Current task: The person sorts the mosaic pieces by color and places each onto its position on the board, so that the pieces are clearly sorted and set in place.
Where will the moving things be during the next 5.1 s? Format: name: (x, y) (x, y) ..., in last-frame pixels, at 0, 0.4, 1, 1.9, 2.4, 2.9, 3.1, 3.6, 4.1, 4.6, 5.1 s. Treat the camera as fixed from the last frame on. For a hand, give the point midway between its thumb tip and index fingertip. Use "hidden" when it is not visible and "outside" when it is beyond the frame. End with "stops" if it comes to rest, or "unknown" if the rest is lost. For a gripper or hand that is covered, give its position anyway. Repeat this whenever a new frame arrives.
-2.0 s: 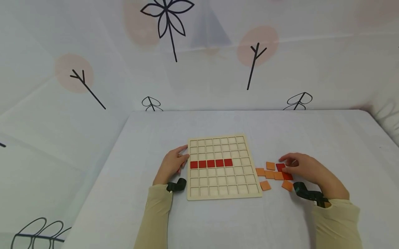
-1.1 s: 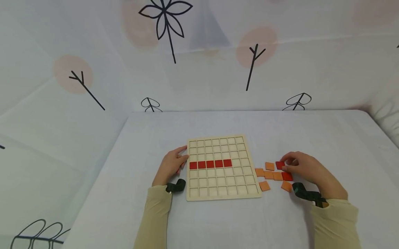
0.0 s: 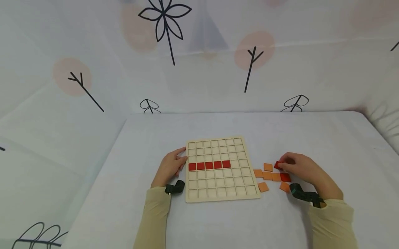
red square mosaic tile: (279, 165) (279, 164) (276, 160) (268, 158) (262, 156) (250, 157) (246, 158) (240, 161) (237, 162) stops
right hand: (284, 166) (284, 164) (284, 160) (274, 158) (267, 157) (256, 158) (252, 159) (246, 162) (244, 164) stops

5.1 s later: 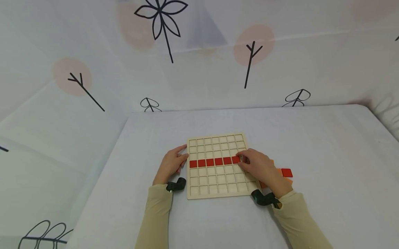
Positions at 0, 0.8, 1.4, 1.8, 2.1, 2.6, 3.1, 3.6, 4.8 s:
right hand: (244, 161) (244, 161) (249, 158) (253, 158) (258, 157) (270, 156) (277, 157) (285, 162) (291, 171)

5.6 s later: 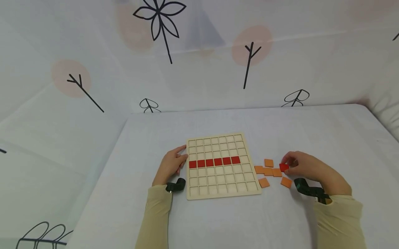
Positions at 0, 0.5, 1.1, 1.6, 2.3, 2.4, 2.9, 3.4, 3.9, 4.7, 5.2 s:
red square mosaic tile: (284, 167) (284, 166) (283, 168) (280, 164) (271, 157) (270, 157) (266, 156) (258, 157) (252, 157) (248, 158) (246, 160)
right hand: (290, 170) (287, 168) (286, 165) (284, 160) (277, 156) (276, 156) (273, 157) (264, 157) (259, 158) (255, 160) (254, 160)

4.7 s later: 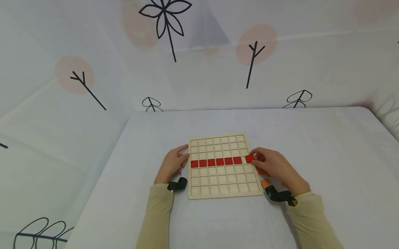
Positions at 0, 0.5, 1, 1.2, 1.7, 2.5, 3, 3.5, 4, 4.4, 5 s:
right hand: (257, 160) (257, 161) (256, 160) (256, 160) (257, 160) (259, 157) (266, 157) (273, 159) (276, 163) stops

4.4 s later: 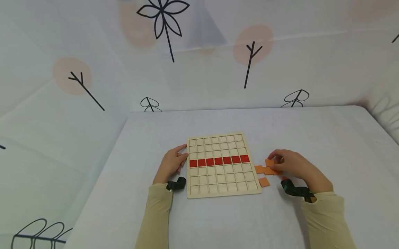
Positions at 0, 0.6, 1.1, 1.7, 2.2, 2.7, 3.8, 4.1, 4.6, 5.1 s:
orange square mosaic tile: (270, 163) (270, 162) (268, 157) (261, 153) (252, 150) (242, 152) (214, 165) (210, 168) (205, 171) (200, 170)
right hand: (276, 164) (275, 163) (271, 157) (265, 153) (257, 150) (249, 151) (220, 167) (216, 170) (212, 170) (208, 168)

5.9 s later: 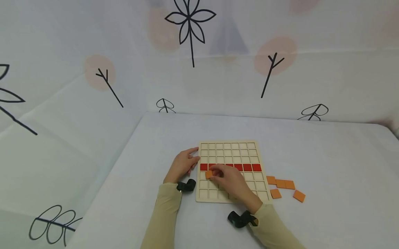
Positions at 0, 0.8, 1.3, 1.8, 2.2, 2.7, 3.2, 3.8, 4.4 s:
right hand: (216, 175) (213, 176) (213, 177) (213, 177) (212, 177) (215, 179) (224, 176) (240, 171) (257, 169)

